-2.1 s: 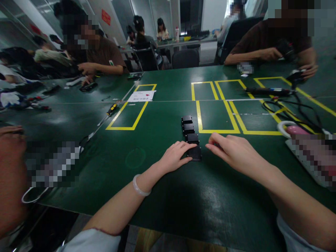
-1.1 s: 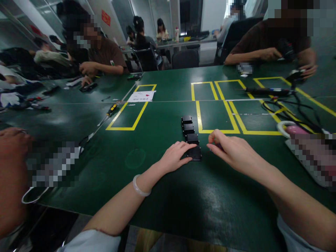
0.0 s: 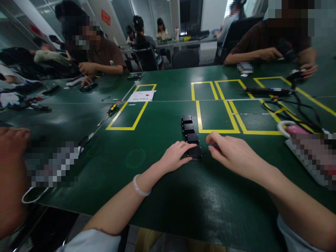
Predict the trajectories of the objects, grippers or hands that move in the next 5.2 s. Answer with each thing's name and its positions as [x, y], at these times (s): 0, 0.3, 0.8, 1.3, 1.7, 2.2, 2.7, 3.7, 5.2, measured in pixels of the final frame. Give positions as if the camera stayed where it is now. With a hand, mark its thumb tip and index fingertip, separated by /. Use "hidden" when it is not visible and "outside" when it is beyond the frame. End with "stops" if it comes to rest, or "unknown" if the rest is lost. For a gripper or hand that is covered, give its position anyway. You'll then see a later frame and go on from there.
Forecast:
right hand: [209, 148]/[209, 145] [210, 147]/[209, 144] [210, 147]/[209, 144] [210, 148]/[209, 144] [209, 145]/[205, 134] [209, 147]/[210, 147] stops

